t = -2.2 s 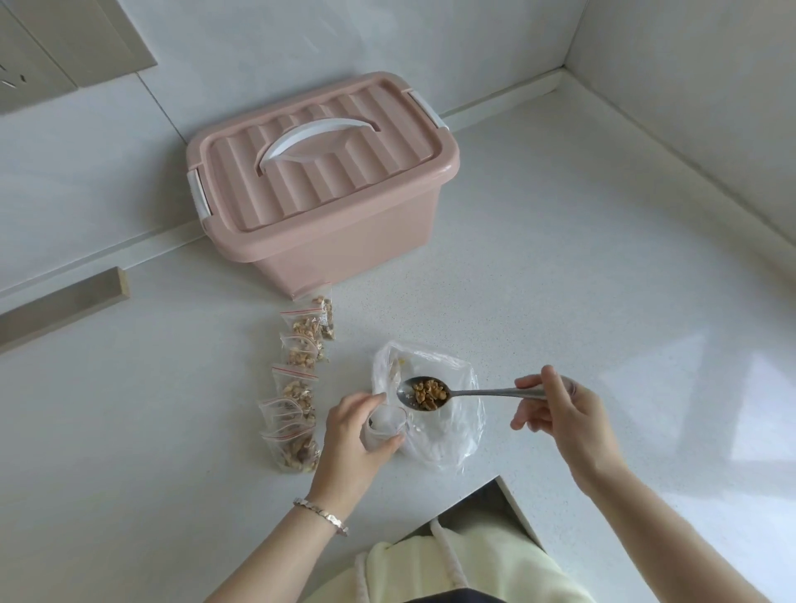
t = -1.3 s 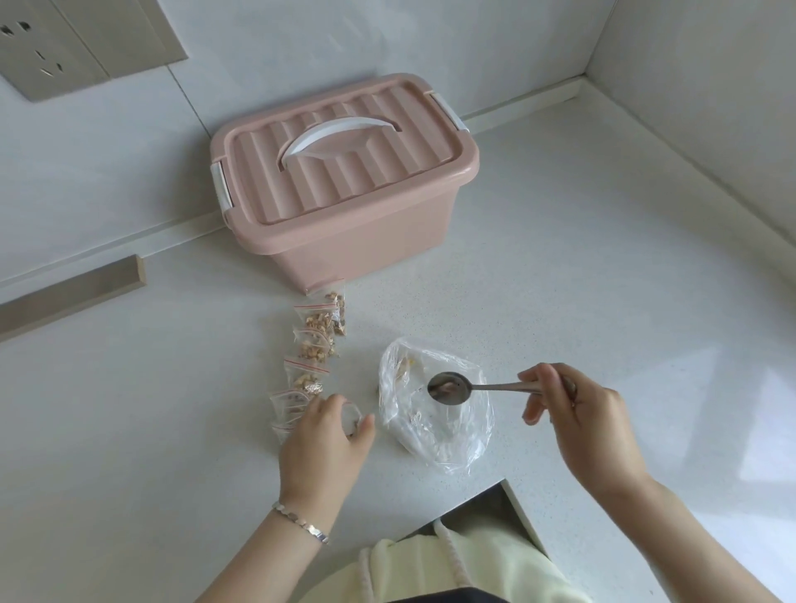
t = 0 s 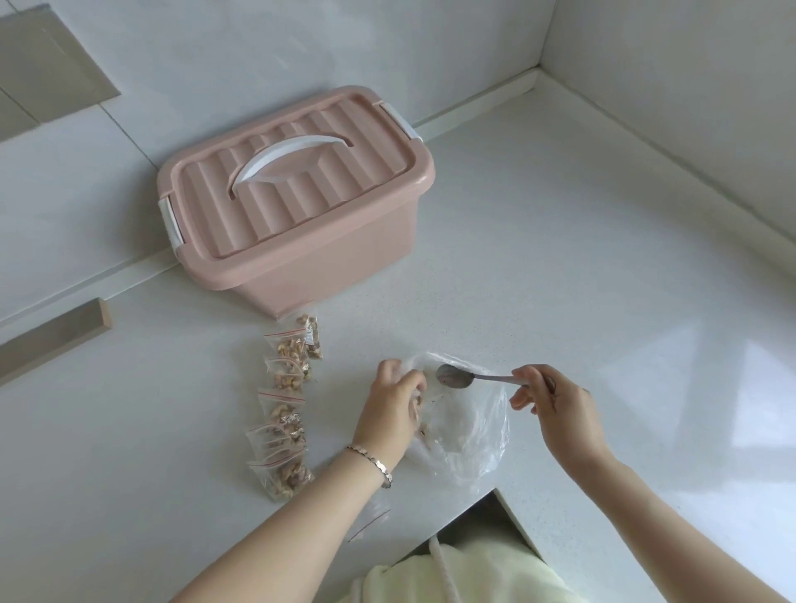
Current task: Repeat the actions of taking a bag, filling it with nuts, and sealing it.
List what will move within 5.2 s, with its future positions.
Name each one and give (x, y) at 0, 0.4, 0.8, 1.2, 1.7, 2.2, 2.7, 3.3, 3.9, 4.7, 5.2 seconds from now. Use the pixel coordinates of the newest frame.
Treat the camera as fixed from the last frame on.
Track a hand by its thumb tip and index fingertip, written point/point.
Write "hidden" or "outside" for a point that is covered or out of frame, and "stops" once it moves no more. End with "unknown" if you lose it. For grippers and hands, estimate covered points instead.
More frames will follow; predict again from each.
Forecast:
metal spoon: (495, 378) (494, 377) (473, 392) (461, 410) (477, 417) (461, 425) (468, 430) (464, 425) (463, 424) (490, 414) (492, 422)
large clear plastic bag: (458, 418) (444, 417) (435, 417) (432, 414) (427, 411) (428, 408) (426, 411) (422, 422) (423, 421) (413, 410) (413, 410)
left hand: (403, 398)/(418, 391) (393, 392)/(391, 368) (383, 399)/(395, 356) (399, 399)/(396, 353) (384, 391)/(382, 361) (391, 404)/(389, 361) (394, 410)/(387, 372) (377, 409)/(387, 388) (388, 403)/(390, 382) (366, 398)/(375, 368) (337, 496)/(391, 457)
right hand: (525, 371)/(508, 378) (524, 369)/(506, 376) (509, 385)/(490, 392) (503, 411)/(481, 415) (529, 414)/(505, 420) (504, 420)/(479, 428) (517, 427)/(492, 433) (512, 424)/(484, 430) (512, 423)/(485, 429) (547, 418)/(520, 424) (549, 420)/(521, 428)

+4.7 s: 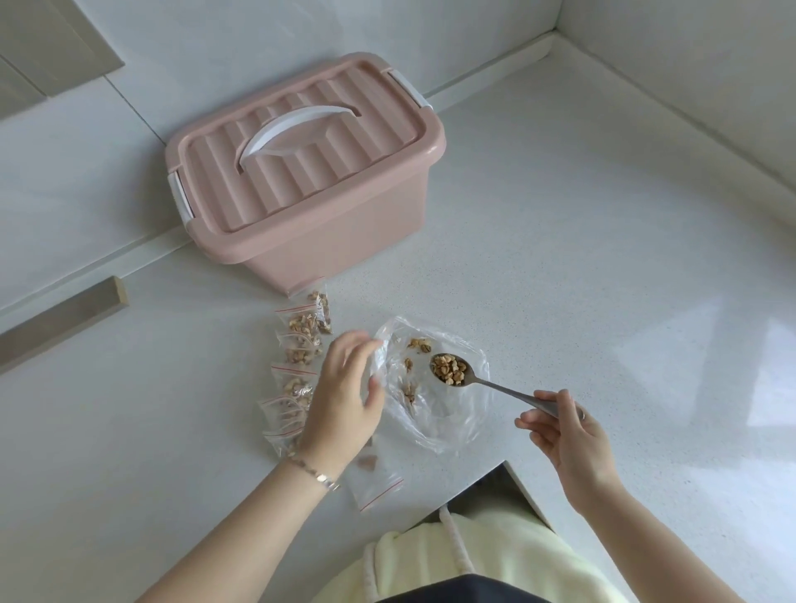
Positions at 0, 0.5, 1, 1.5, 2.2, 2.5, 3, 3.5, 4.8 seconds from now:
metal spoon: (500, 388) (502, 396) (508, 394) (486, 382) (422, 399) (416, 404) (490, 386) (472, 395) (466, 413)
small zip bag of nuts: (373, 479) (374, 483) (378, 458) (353, 424) (379, 420) (371, 425) (329, 401) (321, 397) (321, 397)
left hand: (376, 371)/(385, 341) (349, 466)/(401, 430) (389, 471)/(389, 438) (379, 427)/(348, 387) (397, 425)/(371, 377) (387, 422)/(358, 370) (329, 400)/(327, 351) (419, 394)/(379, 383) (406, 400)/(397, 415)
right hand: (558, 391)/(531, 397) (560, 393)/(531, 400) (568, 392)/(539, 399) (558, 367)/(527, 382) (425, 380)/(423, 403) (429, 397)/(424, 402) (536, 365)/(512, 386) (516, 384)/(492, 397) (506, 414)/(481, 416)

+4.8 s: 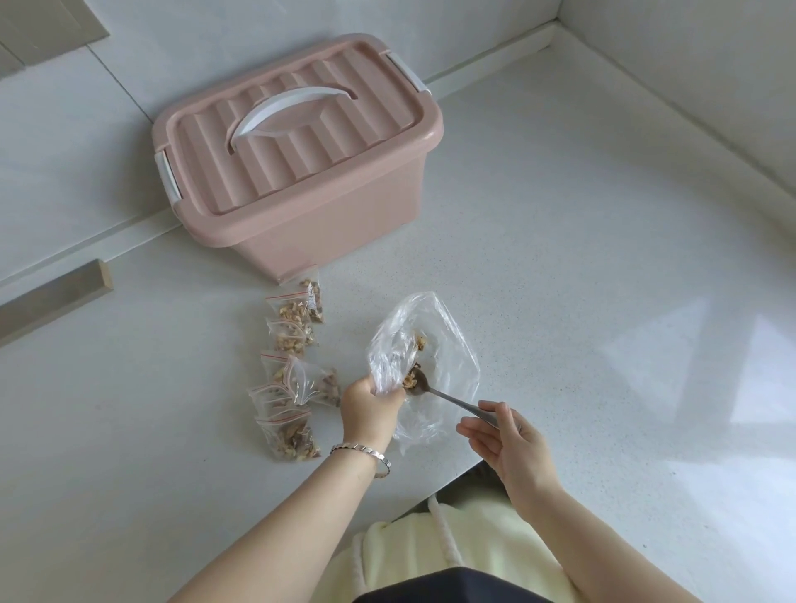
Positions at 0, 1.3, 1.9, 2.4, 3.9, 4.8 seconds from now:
metal spoon: (458, 403) (464, 392) (450, 394) (496, 384) (432, 352) (384, 348)
large clear plastic bag: (425, 366) (400, 382) (416, 371) (424, 360) (420, 367) (420, 367)
left hand: (398, 390)/(388, 404) (368, 374)/(356, 338) (395, 376)/(387, 331) (396, 368)/(396, 323) (351, 391)/(336, 374) (337, 395)/(321, 337)
right hand: (497, 405)/(473, 407) (506, 394)/(483, 397) (483, 397)/(464, 397) (555, 382)/(525, 390) (487, 320)/(460, 344) (411, 324)/(399, 352)

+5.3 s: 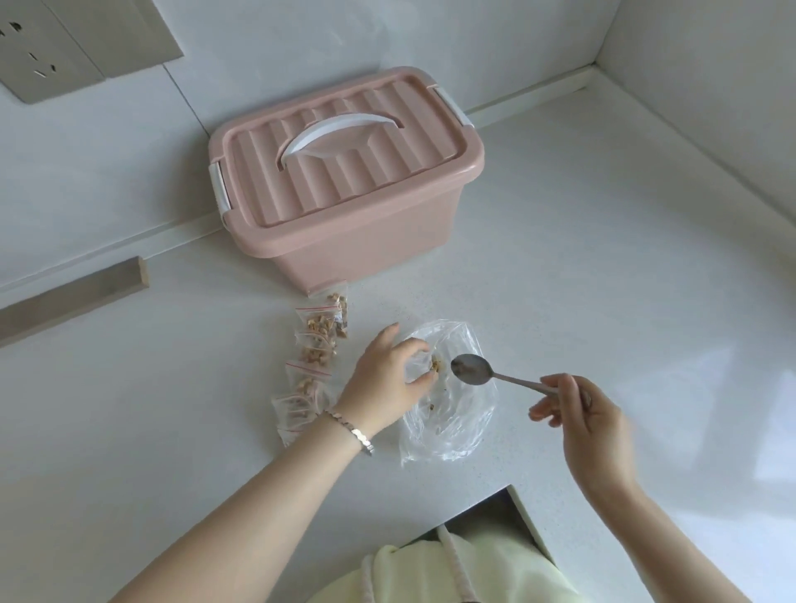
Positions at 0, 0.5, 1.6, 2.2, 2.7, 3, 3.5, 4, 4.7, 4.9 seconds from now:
metal spoon: (517, 382) (489, 377) (465, 396) (469, 386) (467, 390) (475, 391) (461, 389) (460, 410) (470, 402) (478, 410)
large clear plastic bag: (448, 393) (438, 392) (430, 387) (429, 383) (420, 386) (414, 382) (417, 383) stops
left hand: (435, 372)/(430, 343) (411, 358)/(408, 330) (416, 362)/(393, 320) (402, 361)/(395, 311) (389, 362)/(390, 313) (383, 365)/(369, 317) (383, 375)/(371, 319) (380, 374)/(381, 322) (388, 373)/(374, 319) (405, 384)/(368, 316)
right hand: (564, 375)/(537, 384) (525, 389)/(505, 389) (503, 404)/(481, 405) (519, 393)/(493, 394) (516, 393)/(489, 395) (525, 395)/(500, 397) (498, 399)/(477, 396) (509, 419)/(484, 420) (515, 401)/(491, 407) (523, 412)/(498, 415)

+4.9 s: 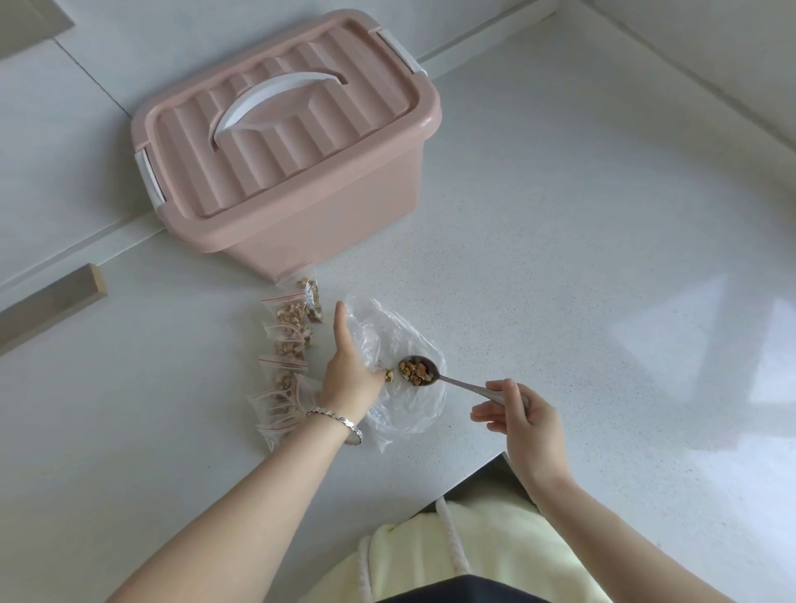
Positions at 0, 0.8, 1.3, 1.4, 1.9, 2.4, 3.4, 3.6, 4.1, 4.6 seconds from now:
metal spoon: (460, 384) (483, 387) (510, 356) (506, 356) (474, 367) (480, 369) (371, 404) (398, 389) (489, 377) (499, 388)
large clear plastic bag: (397, 370) (414, 362) (405, 377) stops
small zip bag of nuts: (307, 392) (307, 392) (307, 392) (307, 392) (301, 428) (315, 422) (302, 443) (309, 437) (323, 427) (335, 433)
left hand: (385, 366)/(337, 301) (384, 369)/(352, 300) (375, 345)/(366, 315) (350, 383)/(322, 341) (334, 409)/(326, 395) (373, 401)/(359, 403) (376, 409)/(339, 349) (379, 410)/(343, 350) (380, 410)/(355, 355) (370, 404)/(361, 387)
right hand: (507, 381)/(482, 387) (541, 391)/(512, 395) (578, 354)/(541, 363) (574, 348)/(537, 360) (546, 351)/(512, 367) (557, 350)/(521, 369) (374, 390)/(392, 398) (425, 366)/(421, 385) (535, 381)/(522, 386) (454, 414)/(439, 399)

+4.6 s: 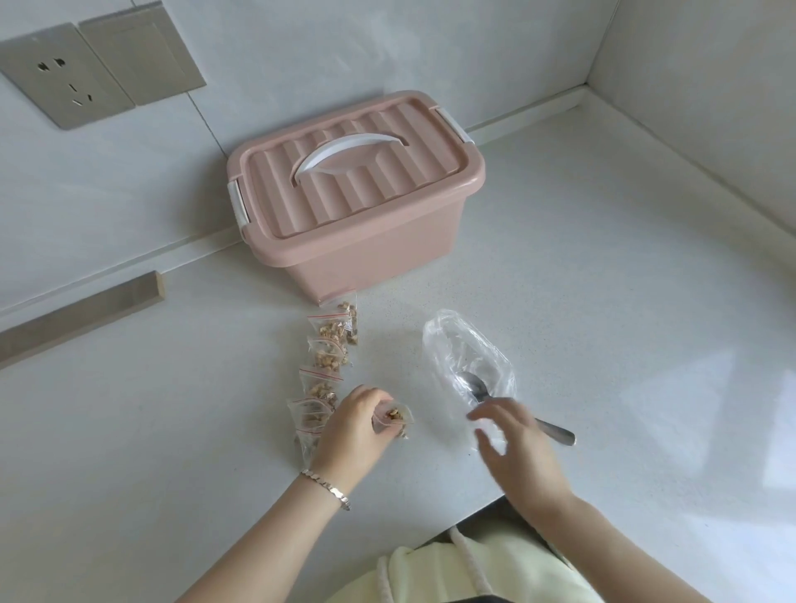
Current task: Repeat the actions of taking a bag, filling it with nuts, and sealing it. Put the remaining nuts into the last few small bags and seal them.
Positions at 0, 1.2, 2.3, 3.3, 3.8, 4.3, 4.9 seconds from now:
small zip bag of nuts: (392, 419) (433, 419) (440, 422) (448, 422) (436, 437) (414, 441) (374, 430)
left hand: (399, 420)/(392, 404) (436, 381)/(442, 388) (446, 391)/(453, 390) (452, 407)/(451, 403) (452, 422)/(451, 411) (405, 429)/(408, 424) (312, 409)/(308, 398)
right hand: (479, 436)/(465, 420) (450, 390)/(442, 400) (447, 391)/(447, 402) (452, 410)/(453, 413) (445, 423)/(436, 423) (451, 427)/(447, 413) (386, 410)/(381, 422)

